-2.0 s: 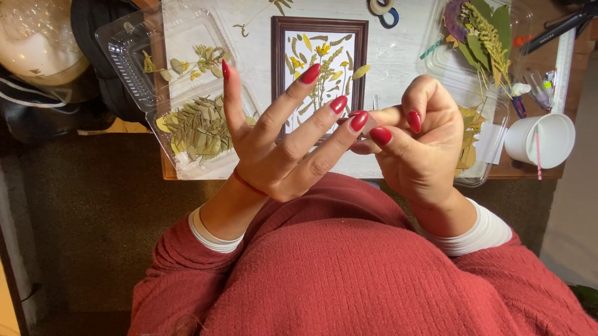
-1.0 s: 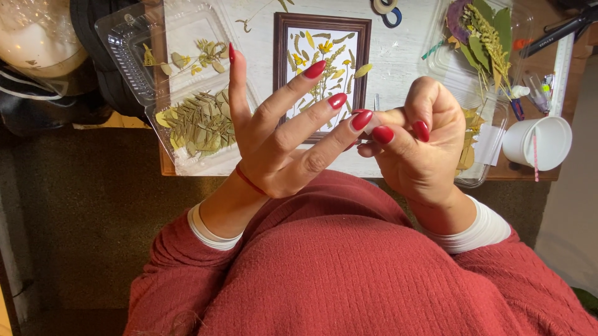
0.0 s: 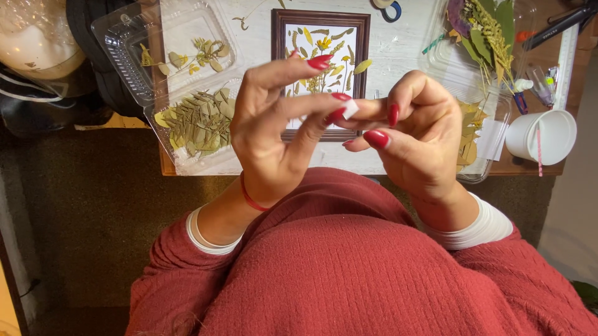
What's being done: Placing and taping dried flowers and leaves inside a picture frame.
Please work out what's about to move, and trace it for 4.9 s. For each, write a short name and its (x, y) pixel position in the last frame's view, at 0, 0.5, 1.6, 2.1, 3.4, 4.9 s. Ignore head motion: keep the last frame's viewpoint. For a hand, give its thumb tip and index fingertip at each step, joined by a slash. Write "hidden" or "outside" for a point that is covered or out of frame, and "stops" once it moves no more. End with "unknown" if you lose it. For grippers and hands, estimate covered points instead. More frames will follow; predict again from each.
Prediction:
small piece of translucent white tape: (350, 109) (351, 88) (338, 69) (333, 68) (325, 64) (316, 87)
left hand: (337, 117)/(340, 103) (335, 101)/(338, 94) (326, 89)/(334, 68) (323, 88)/(328, 67) (316, 84)/(319, 63) (309, 91)/(317, 77)
right hand: (380, 123)/(401, 109) (376, 100)/(418, 74) (352, 78)/(382, 34) (348, 77)/(369, 37) (346, 75)/(367, 36) (343, 86)/(351, 67)

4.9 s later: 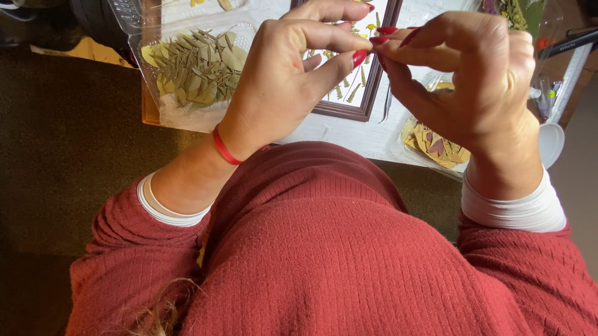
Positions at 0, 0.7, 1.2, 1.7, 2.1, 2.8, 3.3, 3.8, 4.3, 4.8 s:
small piece of translucent white tape: (371, 51) (370, 53) (376, 43) (389, 70) (384, 62) (377, 65) (408, 62) (401, 91) stops
left hand: (358, 55)/(372, 40) (361, 60)/(370, 45) (359, 58)/(360, 54) (377, 85)/(375, 77) (371, 78)/(374, 67) (369, 77)/(373, 51) (370, 74)/(382, 54) (374, 96)/(401, 82) (365, 97)/(403, 82) (367, 91)/(403, 81)
right hand: (399, 57)/(433, 31) (395, 60)/(433, 36) (399, 71)/(438, 35) (418, 65)/(442, 6) (398, 71)/(463, 33) (394, 73)/(473, 15) (419, 66)/(480, 28) (417, 85)/(446, 86) (419, 88)/(452, 96) (419, 85)/(451, 98)

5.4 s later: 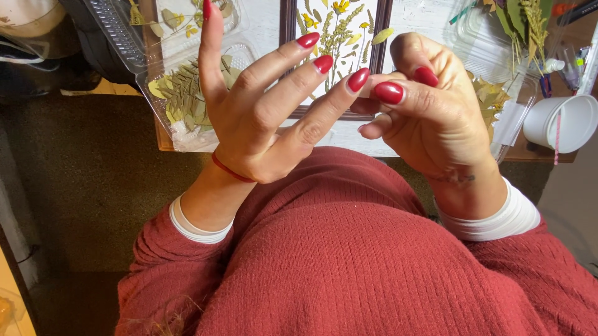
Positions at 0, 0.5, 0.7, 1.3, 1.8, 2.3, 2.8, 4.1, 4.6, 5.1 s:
small piece of translucent white tape: (366, 88) (358, 77) (355, 60) (359, 57) (357, 56) (355, 60) (353, 56) (347, 56) (345, 54) (344, 52)
left hand: (335, 94)/(360, 83) (333, 89)/(354, 74) (319, 76)/(346, 52) (320, 81)/(346, 50) (318, 78)/(347, 50) (317, 82)/(345, 52) (319, 86)/(343, 49) (325, 80)/(333, 50) (318, 80)/(334, 47) (317, 81)/(333, 49)
right hand: (389, 83)/(427, 88) (382, 80)/(415, 77) (379, 72)/(423, 63) (375, 66)/(428, 66) (373, 67)/(425, 69) (374, 65)/(426, 68) (370, 68)/(419, 82) (366, 65)/(415, 78) (363, 65)/(412, 84) (361, 67)/(410, 89)

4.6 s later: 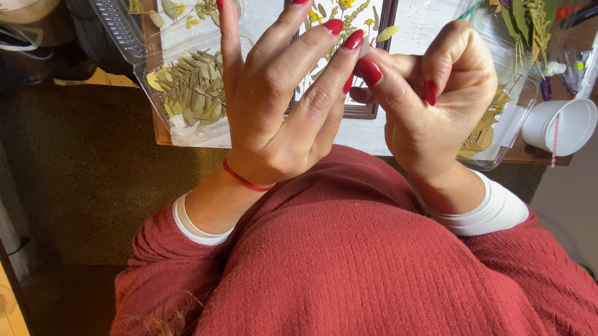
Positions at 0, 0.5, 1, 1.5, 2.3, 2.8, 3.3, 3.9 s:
small piece of translucent white tape: (363, 49) (361, 47) (359, 45) (355, 42) (356, 41) (362, 43) (359, 37) (356, 37)
left hand: (334, 74)/(354, 41) (333, 76)/(353, 42) (342, 68)/(351, 34) (335, 63)/(346, 35) (340, 61)/(351, 41) (341, 65)/(355, 36) (339, 58)/(352, 27) (336, 58)/(348, 23)
right hand: (379, 62)/(427, 84) (376, 63)/(424, 88) (379, 58)/(433, 74) (373, 54)/(439, 66) (376, 49)/(440, 57) (379, 48)/(443, 48) (376, 52)/(433, 49) (376, 50)/(423, 54)

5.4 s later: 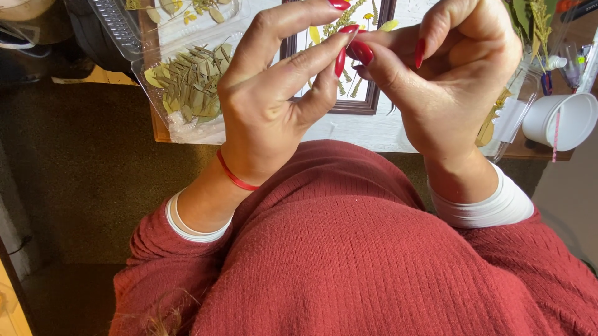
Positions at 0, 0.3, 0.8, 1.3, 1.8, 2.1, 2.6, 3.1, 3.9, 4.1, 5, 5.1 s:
left hand: (334, 57)/(348, 26) (335, 57)/(345, 27) (340, 60)/(353, 26) (337, 61)/(348, 39) (335, 62)/(345, 43) (334, 63)/(345, 45) (334, 64)/(343, 46) (333, 65)/(345, 48) (335, 64)/(345, 46) (341, 65)/(352, 41) (341, 61)/(355, 26) (341, 62)/(354, 29)
right hand: (370, 53)/(426, 53) (373, 56)/(430, 58) (367, 42)/(428, 59) (363, 48)/(424, 61) (360, 52)/(421, 65) (359, 53)/(421, 69) (359, 51)/(420, 65) (360, 52)/(422, 66) (364, 56)/(421, 71) (372, 57)/(437, 48) (374, 60)/(431, 16) (373, 57)/(430, 17)

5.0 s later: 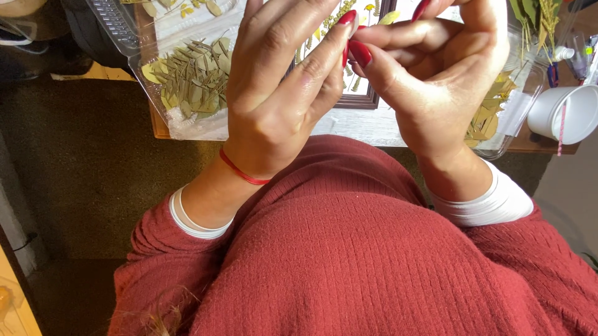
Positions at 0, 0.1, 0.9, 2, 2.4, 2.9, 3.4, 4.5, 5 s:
small piece of translucent white tape: (354, 26) (355, 27) (352, 33) (342, 27) (346, 32) (375, 42) (379, 45) (374, 50) (369, 39)
left hand: (335, 51)/(348, 13) (335, 52)/(347, 16) (335, 55)/(346, 20) (330, 49)/(339, 22) (333, 50)/(341, 33) (359, 57)/(375, 33) (362, 63)/(376, 37) (357, 66)/(376, 38) (351, 55)/(362, 40)
right hand: (370, 49)/(430, 0) (369, 46)/(429, 1) (375, 46)/outside (413, 57)/(425, 43) (392, 86)/(403, 80) (390, 62)/(439, 58) (388, 59)/(431, 46) (386, 59)/(431, 39) (407, 50)/(435, 46)

